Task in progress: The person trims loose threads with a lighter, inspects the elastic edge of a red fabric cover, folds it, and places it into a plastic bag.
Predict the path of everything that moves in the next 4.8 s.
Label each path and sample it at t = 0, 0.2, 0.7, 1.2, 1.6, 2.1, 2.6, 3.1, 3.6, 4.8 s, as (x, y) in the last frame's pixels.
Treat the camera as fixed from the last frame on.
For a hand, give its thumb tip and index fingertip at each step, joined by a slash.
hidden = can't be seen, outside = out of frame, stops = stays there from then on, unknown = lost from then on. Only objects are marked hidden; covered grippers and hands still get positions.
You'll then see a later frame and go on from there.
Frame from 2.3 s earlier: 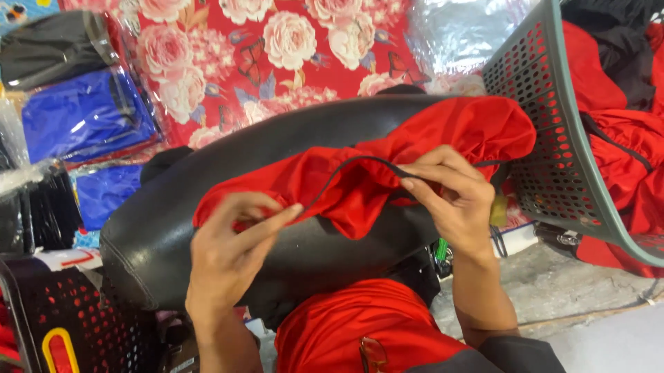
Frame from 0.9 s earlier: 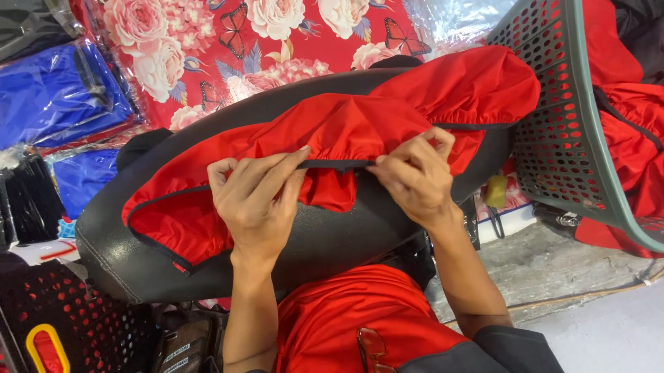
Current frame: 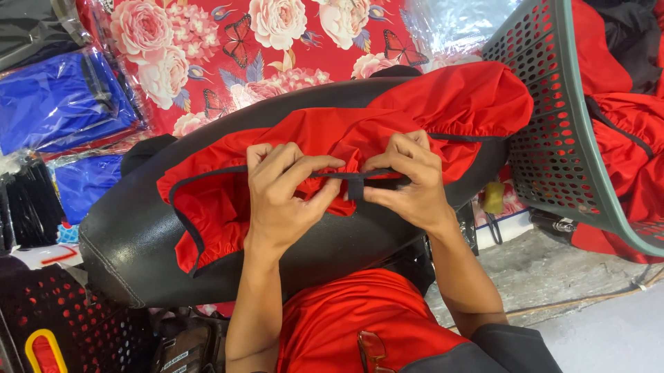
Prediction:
red fabric cover with black elastic trim: (342, 140) (343, 140) (344, 140) (343, 141) (343, 142) (342, 145) (338, 148) (347, 147) (349, 143) (359, 144)
left hand: (340, 164)/(343, 161) (343, 174)/(349, 170) (338, 172)/(348, 167) (336, 180)/(340, 175) (336, 180)/(339, 180) (338, 180)/(336, 183) (331, 171)/(328, 185) (315, 169)/(319, 153) (289, 160)/(292, 150) (305, 151)/(307, 172)
right hand: (352, 184)/(365, 171) (346, 195)/(363, 167) (343, 196)/(365, 173) (346, 198)/(358, 173) (348, 190)/(360, 175) (365, 195)/(358, 177) (381, 154)/(363, 175) (414, 159)/(409, 160) (488, 150)/(478, 151) (487, 150)/(476, 165)

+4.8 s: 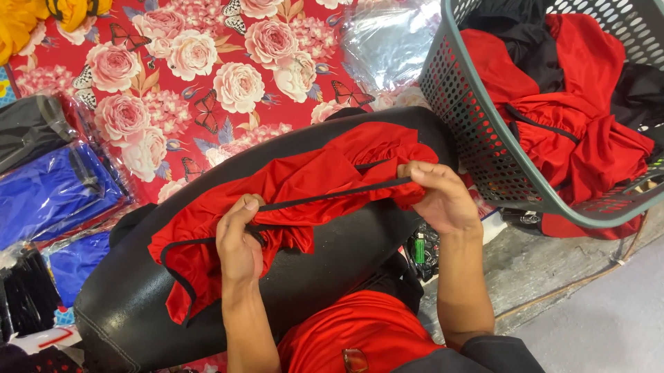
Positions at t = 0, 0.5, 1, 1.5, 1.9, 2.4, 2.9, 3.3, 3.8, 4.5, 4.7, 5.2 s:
red fabric cover with black elastic trim: (301, 186) (295, 188) (293, 181) (296, 184) (288, 178) (289, 179) (298, 201) (300, 202) (319, 199) (279, 196) (236, 198) (301, 250)
left hand: (255, 202)/(259, 219) (277, 216)/(281, 229) (254, 199)/(254, 206) (238, 205)/(245, 213) (286, 219)/(289, 210) (314, 194)/(309, 196) (276, 197)/(267, 205) (276, 202)/(267, 217) (365, 340)/(367, 315) (119, 257)/(50, 263) outside outside
right hand: (415, 170)/(410, 184) (413, 182)/(405, 183) (435, 168)/(423, 172) (422, 167)/(429, 171) (402, 165)/(409, 168) (413, 164)/(413, 183) (405, 165)/(398, 159) (420, 167)/(407, 166) (445, 184)/(453, 183) (516, 129)/(526, 122) (533, 118)/(541, 114) (482, 117)/(487, 81)

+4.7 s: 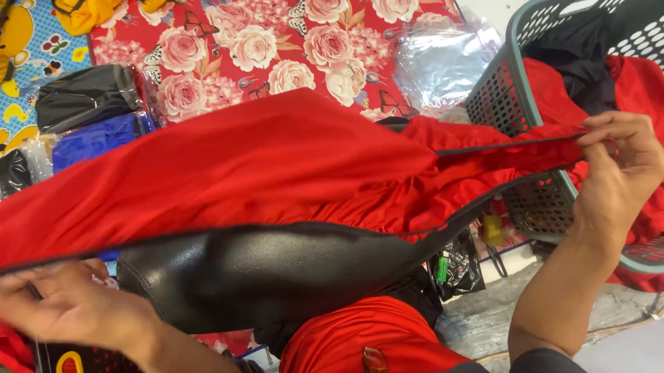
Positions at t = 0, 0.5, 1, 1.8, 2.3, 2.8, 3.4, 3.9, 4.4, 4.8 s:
red fabric cover with black elastic trim: (296, 171) (341, 231) (362, 221) (326, 210) (342, 147) (281, 177) (264, 179) (219, 98) (262, 160) (260, 194)
left hand: (56, 269)/(38, 272) (99, 324)/(109, 318) (74, 359)/(78, 362) (28, 311)/(24, 282) (94, 255)/(77, 255) (90, 258)/outside (23, 246)/outside outside outside (49, 287)/outside
right hand: (582, 145)/(592, 142) (531, 138)/(542, 103) (536, 129)/(588, 76) (595, 168)/(608, 182) (557, 113)/(565, 109) (571, 113)/(569, 109) (539, 128)/(529, 112) unknown

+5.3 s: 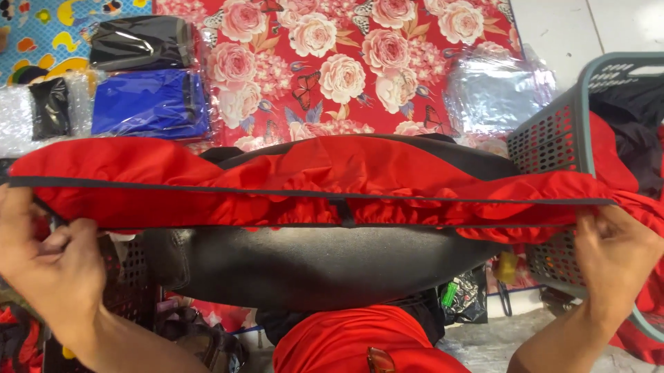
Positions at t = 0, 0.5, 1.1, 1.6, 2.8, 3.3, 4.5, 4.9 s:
red fabric cover with black elastic trim: (327, 186) (299, 181) (339, 181) (343, 180) (351, 171) (341, 182) (349, 178) (370, 175)
left hand: (79, 229)/(33, 171) (92, 201)/(106, 198) (47, 224)/(55, 227) (70, 226)/(64, 217) (79, 276)/(76, 263) (158, 275)/(148, 265) (249, 276)/(247, 272) (356, 242)/(368, 222)
right hand: (591, 214)/(591, 216) (549, 185)/(552, 183) (614, 183)/(611, 183) (598, 195)/(583, 194) (593, 200)/(593, 196) (522, 224)/(527, 215) (351, 242)/(350, 231) (362, 245)/(360, 233)

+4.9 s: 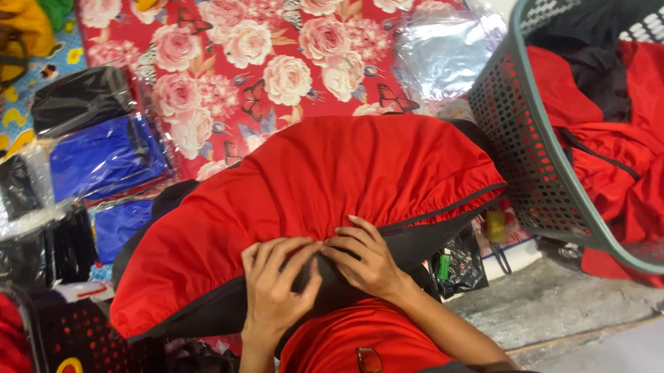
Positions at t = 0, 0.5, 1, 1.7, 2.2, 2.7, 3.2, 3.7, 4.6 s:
red fabric cover with black elastic trim: (316, 189) (315, 188) (309, 187) (310, 190) (309, 190) (309, 190) (308, 194) (296, 206) (296, 197)
left hand: (314, 261)/(318, 241) (319, 256)/(315, 240) (316, 252)/(314, 239) (310, 276)/(308, 259) (292, 257)/(285, 241) (252, 212)/(257, 192) (232, 238)/(255, 212) (172, 350)/(223, 301) (116, 287)/(165, 251)
right hand: (330, 258)/(324, 248) (330, 257)/(323, 250) (338, 253)/(333, 249) (334, 252)/(329, 245) (333, 245)/(334, 242) (338, 242)/(331, 237) (334, 240)/(327, 237) (329, 246)/(325, 245) (315, 242)/(312, 238)

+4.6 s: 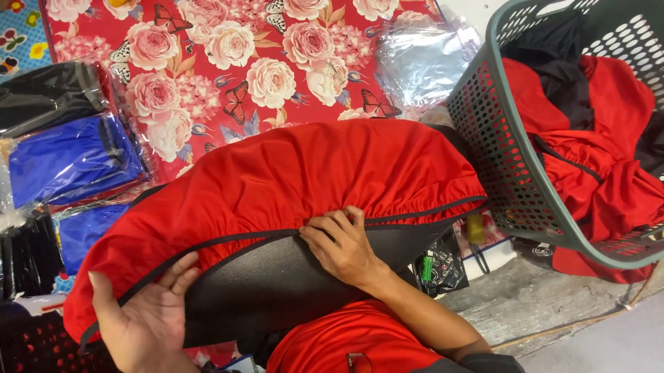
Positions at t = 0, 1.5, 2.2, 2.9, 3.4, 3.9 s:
red fabric cover with black elastic trim: (285, 186) (289, 185) (289, 179) (290, 173) (289, 178) (273, 187)
left hand: (92, 280)/(145, 243) (107, 331)/(85, 334) (107, 328)/(91, 335) (41, 346)/(79, 317) (95, 312)/(113, 317) (80, 322)/(105, 333)
right hand: (305, 233)/(302, 228) (269, 258)/(262, 236) (241, 283)/(220, 243) (241, 280)/(219, 242) (242, 281)/(219, 243) (240, 264)/(228, 245)

